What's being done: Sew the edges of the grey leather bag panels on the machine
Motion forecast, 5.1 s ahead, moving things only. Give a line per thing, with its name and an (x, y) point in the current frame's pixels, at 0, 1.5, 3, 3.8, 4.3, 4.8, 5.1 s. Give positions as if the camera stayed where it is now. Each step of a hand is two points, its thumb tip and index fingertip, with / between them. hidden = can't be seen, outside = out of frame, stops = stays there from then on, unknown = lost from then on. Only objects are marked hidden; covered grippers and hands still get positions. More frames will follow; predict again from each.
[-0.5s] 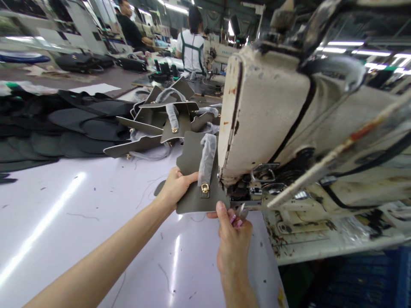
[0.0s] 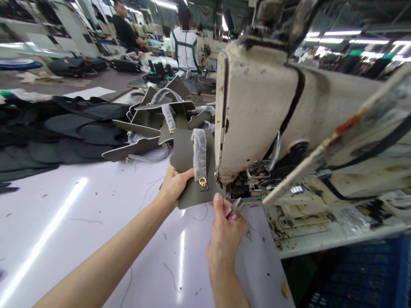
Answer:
grey leather bag panel with wrapped handle: (194, 169) (169, 226) (143, 236) (143, 236) (143, 236) (180, 224) (188, 225)
grey leather bag panel with wrapped handle: (160, 189) (160, 189) (184, 170) (186, 171) (168, 127) (142, 118) (142, 118)
pink thread snips: (232, 210) (243, 221) (203, 204) (203, 195) (198, 224) (232, 221) (249, 220)
left hand: (200, 171)/(199, 166) (194, 224)/(195, 217) (187, 177)/(192, 172) (186, 178)/(190, 176) (162, 120)/(167, 121) (203, 213)/(203, 218) (230, 251)/(237, 256)
right hand: (217, 196)/(211, 209) (227, 211)/(233, 236) (208, 189)/(193, 189) (210, 185)/(201, 184) (204, 208)/(186, 213) unknown

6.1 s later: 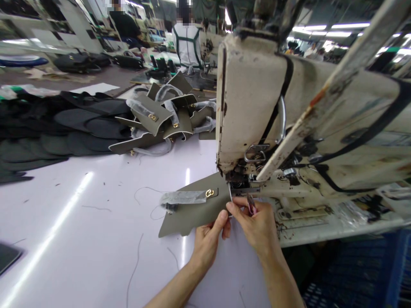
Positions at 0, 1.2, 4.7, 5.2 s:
grey leather bag panel with wrapped handle: (196, 205) (197, 205) hidden (175, 194)
pink thread snips: (252, 206) (251, 218) hidden (238, 199)
left hand: (223, 214)/(227, 227) (223, 222)/(226, 249) unknown
right hand: (230, 203)/(228, 205) (232, 211)/(229, 217) unknown

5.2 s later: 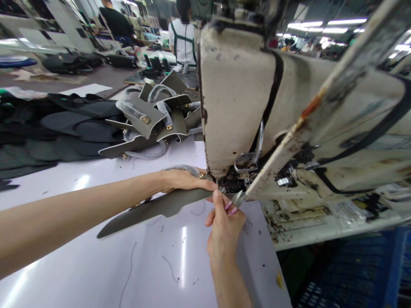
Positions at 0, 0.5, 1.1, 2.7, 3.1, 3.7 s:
grey leather bag panel with wrapped handle: (164, 205) (168, 243) (215, 250) (220, 248) (217, 240) (217, 244)
pink thread snips: (234, 204) (236, 204) (245, 209) (246, 219) (255, 216) (258, 217)
right hand: (218, 190)/(209, 199) (218, 192)/(213, 208) (222, 201)/(221, 216) (222, 216)/(218, 216) (234, 215)/(236, 232) (231, 216)/(227, 221)

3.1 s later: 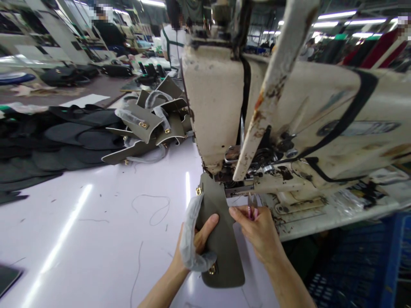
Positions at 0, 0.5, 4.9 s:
grey leather bag panel with wrapped handle: (218, 233) (218, 236) (197, 197)
pink thread snips: (252, 208) (255, 208) (233, 195)
left hand: (215, 214)/(210, 204) (216, 201)/(220, 198) (216, 181)/(219, 179)
right hand: (232, 209)/(236, 225) (229, 209)/(226, 215) (217, 191)/(214, 202)

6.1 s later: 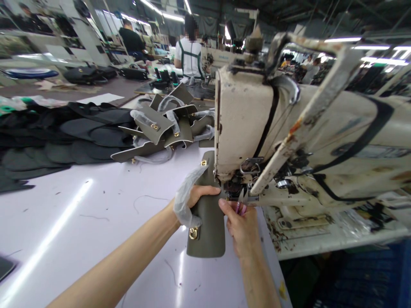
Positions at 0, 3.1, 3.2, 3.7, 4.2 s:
pink thread snips: (241, 203) (243, 217) stops
right hand: (221, 199)/(221, 209) (228, 209)/(239, 230) (228, 209)/(240, 231) (228, 210)/(242, 231) (229, 209)/(237, 230)

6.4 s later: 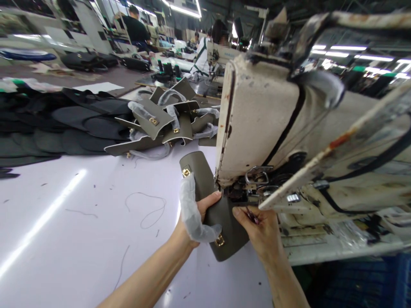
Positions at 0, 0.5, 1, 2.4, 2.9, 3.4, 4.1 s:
grey leather bag panel with wrapped handle: (212, 205) (212, 196) (210, 191) (207, 177) (201, 176) (196, 185) (183, 218)
pink thread snips: (252, 216) (245, 217) (242, 219) (233, 218) (226, 215) (229, 212) (241, 217)
left hand: (224, 190)/(218, 190) (223, 187)/(223, 179) (220, 184)/(217, 182) unknown
right hand: (235, 208)/(239, 227) (230, 209)/(246, 229) (226, 211)/(239, 232) (221, 204)/(219, 225) (217, 201)/(206, 215) (218, 201)/(210, 216) (223, 211)/(227, 232)

